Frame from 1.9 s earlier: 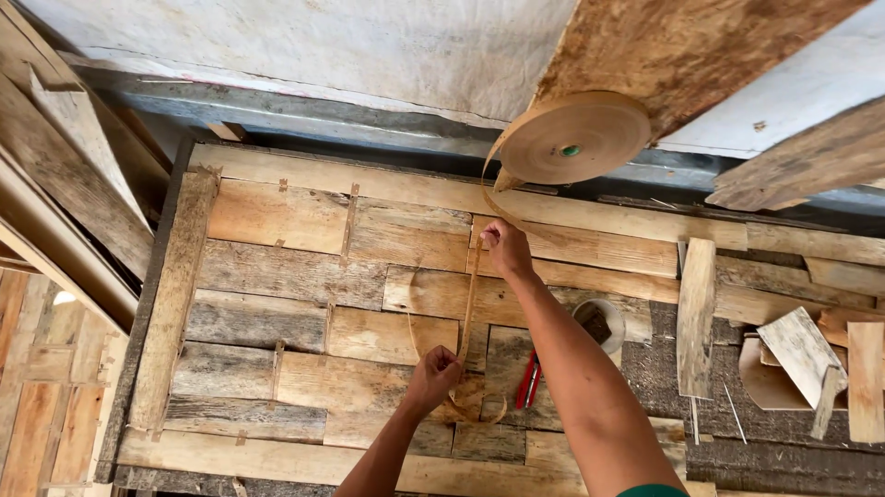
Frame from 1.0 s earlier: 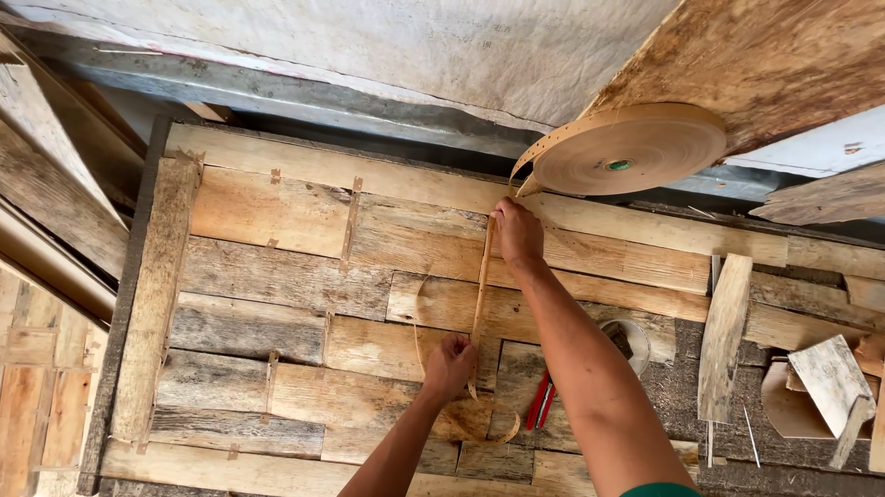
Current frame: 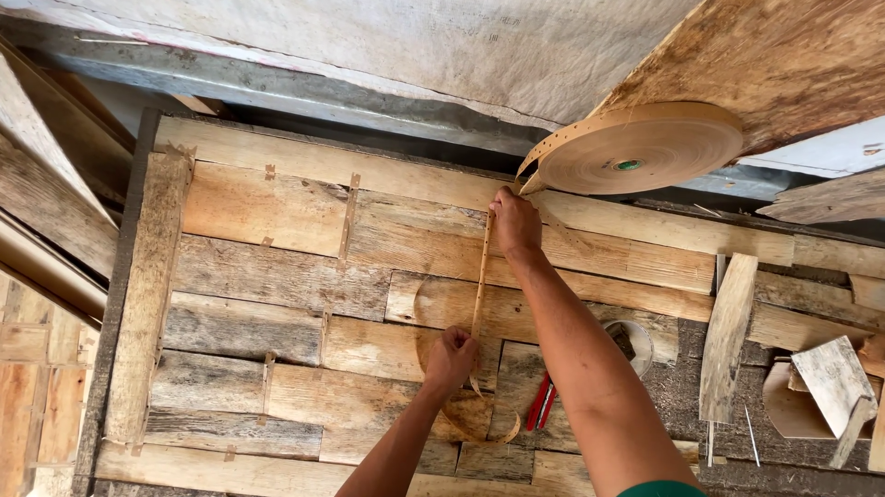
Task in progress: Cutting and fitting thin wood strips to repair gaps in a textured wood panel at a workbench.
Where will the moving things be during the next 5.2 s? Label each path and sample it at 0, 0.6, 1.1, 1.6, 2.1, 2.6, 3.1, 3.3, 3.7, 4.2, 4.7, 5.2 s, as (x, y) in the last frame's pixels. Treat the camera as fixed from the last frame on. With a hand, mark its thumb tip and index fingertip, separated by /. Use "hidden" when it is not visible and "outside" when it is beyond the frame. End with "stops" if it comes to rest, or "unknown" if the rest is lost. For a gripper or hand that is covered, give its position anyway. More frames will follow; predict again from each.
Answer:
left hand: (474, 338)/(471, 344) (474, 336)/(464, 347) (473, 244)/(475, 211) (474, 244)/(482, 208) stops
right hand: (489, 202)/(498, 206) (492, 201)/(503, 202) (493, 201)/(505, 199) (506, 211)/(507, 205) (514, 230)/(507, 207) (513, 233)/(507, 205) (516, 236)/(495, 196) (518, 234)/(500, 194) (503, 214)/(512, 212) (494, 201)/(512, 222) (494, 212)/(514, 221) (490, 213)/(514, 219)

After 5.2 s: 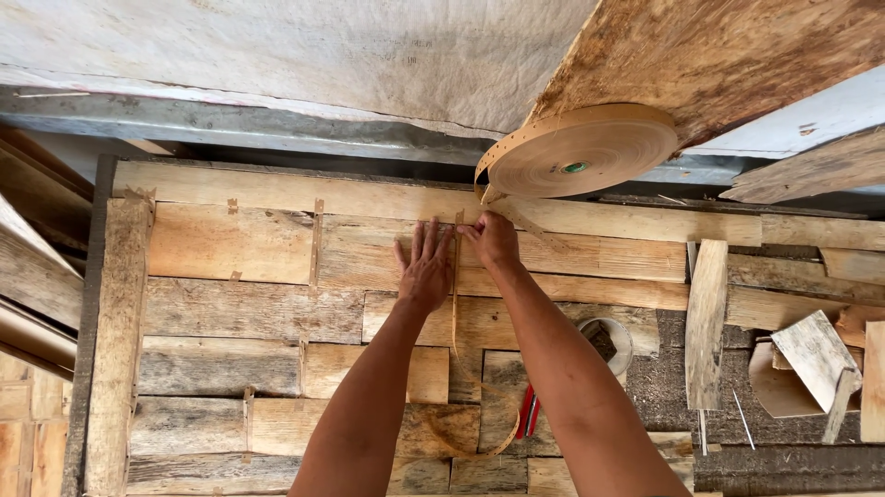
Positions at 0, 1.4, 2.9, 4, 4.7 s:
left hand: (445, 258)/(448, 224) (448, 256)/(444, 223) (461, 331)/(440, 329) (454, 347)/(438, 336) (455, 345)/(443, 338)

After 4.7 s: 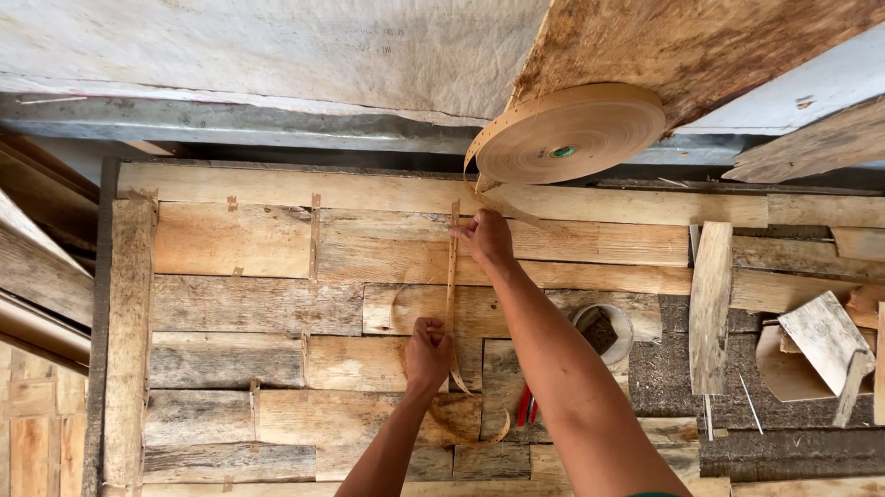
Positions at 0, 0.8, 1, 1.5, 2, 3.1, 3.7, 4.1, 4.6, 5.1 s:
right hand: (449, 232)/(471, 234) (456, 247)/(473, 232) (458, 254)/(473, 230) (456, 260)/(471, 229) (457, 250)/(473, 234) (474, 214)/(476, 220) (460, 228)/(474, 222) (452, 250)/(475, 225) (448, 257)/(472, 224) (447, 257)/(472, 224)

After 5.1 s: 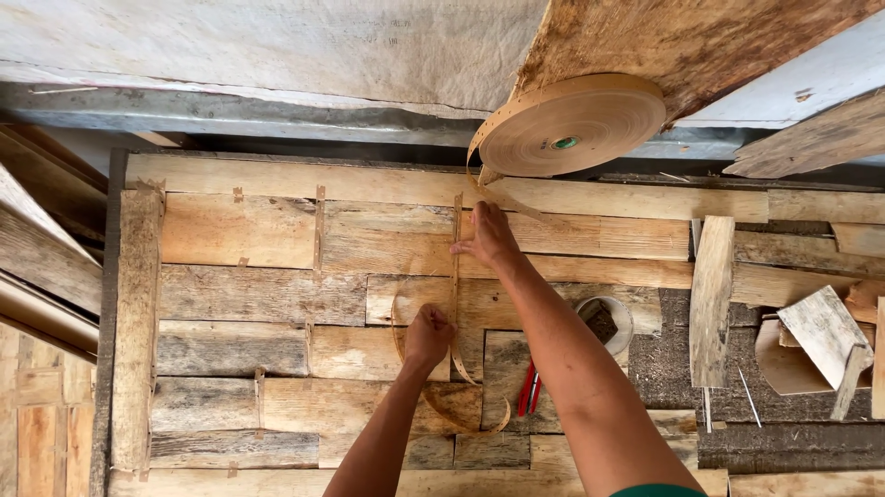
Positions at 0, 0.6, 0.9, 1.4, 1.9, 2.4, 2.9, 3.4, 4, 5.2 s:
long strip of brown paper tape: (455, 306) (454, 306) (453, 306) (454, 306) (454, 308) (453, 305) (462, 333) (467, 346) (453, 369) (460, 370)
left hand: (454, 325)/(441, 323) (455, 324)/(441, 323) (455, 322)/(440, 321) (455, 321)/(441, 320) (455, 321)/(442, 319) (453, 321)/(440, 317) (462, 318)/(458, 316) (466, 325)/(467, 327) (432, 289)/(427, 268) (434, 275)/(428, 254)
right hand: (449, 253)/(474, 220) (451, 248)/(477, 245) (449, 257)/(477, 246) (448, 271)/(473, 245) (447, 285)/(471, 248) (448, 282)/(471, 250) (446, 285)/(471, 241) (447, 283)/(470, 242) (471, 260)/(472, 251) (446, 226)/(482, 230)

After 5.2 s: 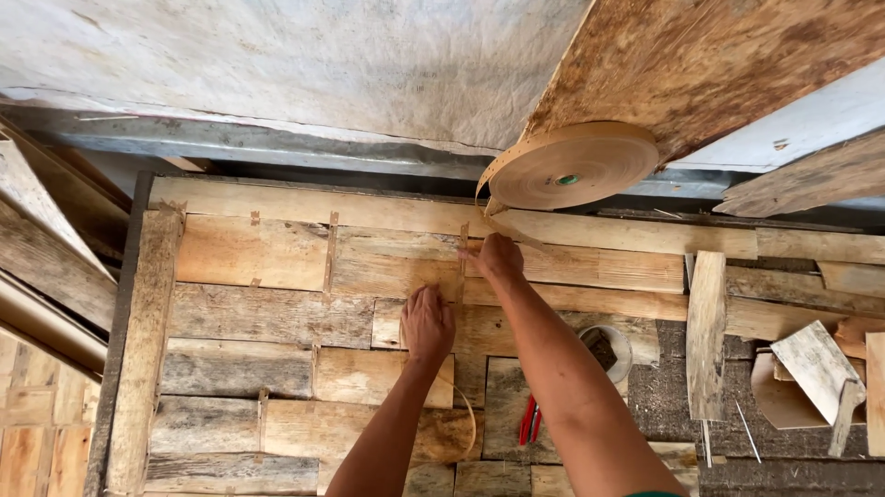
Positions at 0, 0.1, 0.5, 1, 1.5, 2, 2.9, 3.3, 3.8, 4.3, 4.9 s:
long strip of brown paper tape: (466, 399) (464, 390) (463, 389) (464, 391) (465, 392) (463, 390) (464, 399) (468, 384) (473, 408) (519, 416) (569, 408)
left hand: (442, 306)/(437, 285) (442, 294)/(436, 277) (444, 292)/(436, 267) (444, 293)/(437, 271) (444, 293)/(438, 270) (444, 291)/(443, 283) (441, 291)/(438, 269) (453, 304)/(449, 297) (468, 368)/(461, 350) (502, 437)/(504, 416) (570, 422)/(554, 384)
right hand: (454, 259)/(488, 263) (454, 259)/(488, 262) (454, 244)/(489, 257) (456, 238)/(491, 257) (458, 231)/(492, 255) (461, 229)/(492, 256) (474, 306)/(479, 274) (458, 312)/(471, 273) (483, 366)/(471, 366) (590, 367)/(583, 370) (604, 381)/(608, 376)

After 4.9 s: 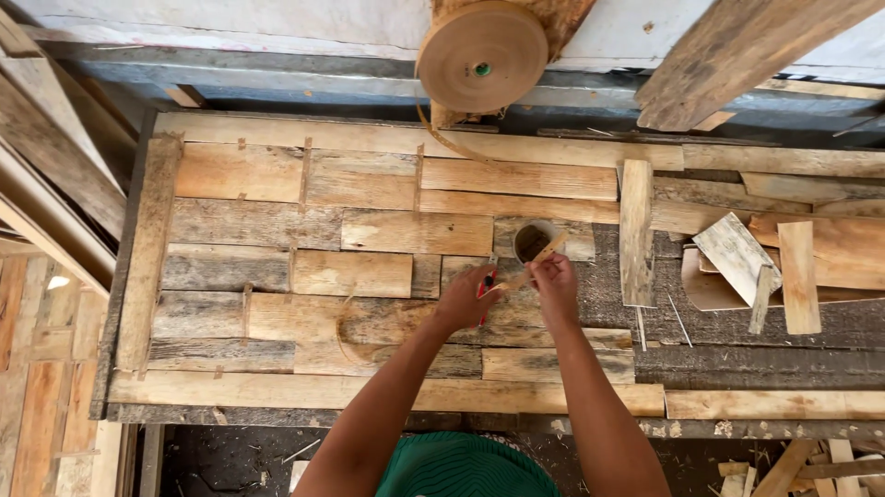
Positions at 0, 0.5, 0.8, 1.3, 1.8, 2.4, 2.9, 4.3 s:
long strip of brown paper tape: (505, 286) (527, 269) (518, 262) (519, 263) (513, 271) (486, 296) (466, 292) (392, 296)
left hand: (502, 294)/(491, 266) (516, 277)/(509, 286) (517, 267)/(505, 283) (519, 267)/(507, 284) (511, 279)/(503, 292) (484, 305)/(472, 322) (458, 303)/(450, 317) (383, 312)/(382, 320)
right hand: (534, 263)/(539, 259) (540, 254)/(554, 248) (534, 251)/(570, 232) (512, 265)/(555, 247) (516, 261)/(557, 247) (520, 258)/(558, 249) (537, 244)/(556, 235) (424, 238)/(431, 239)

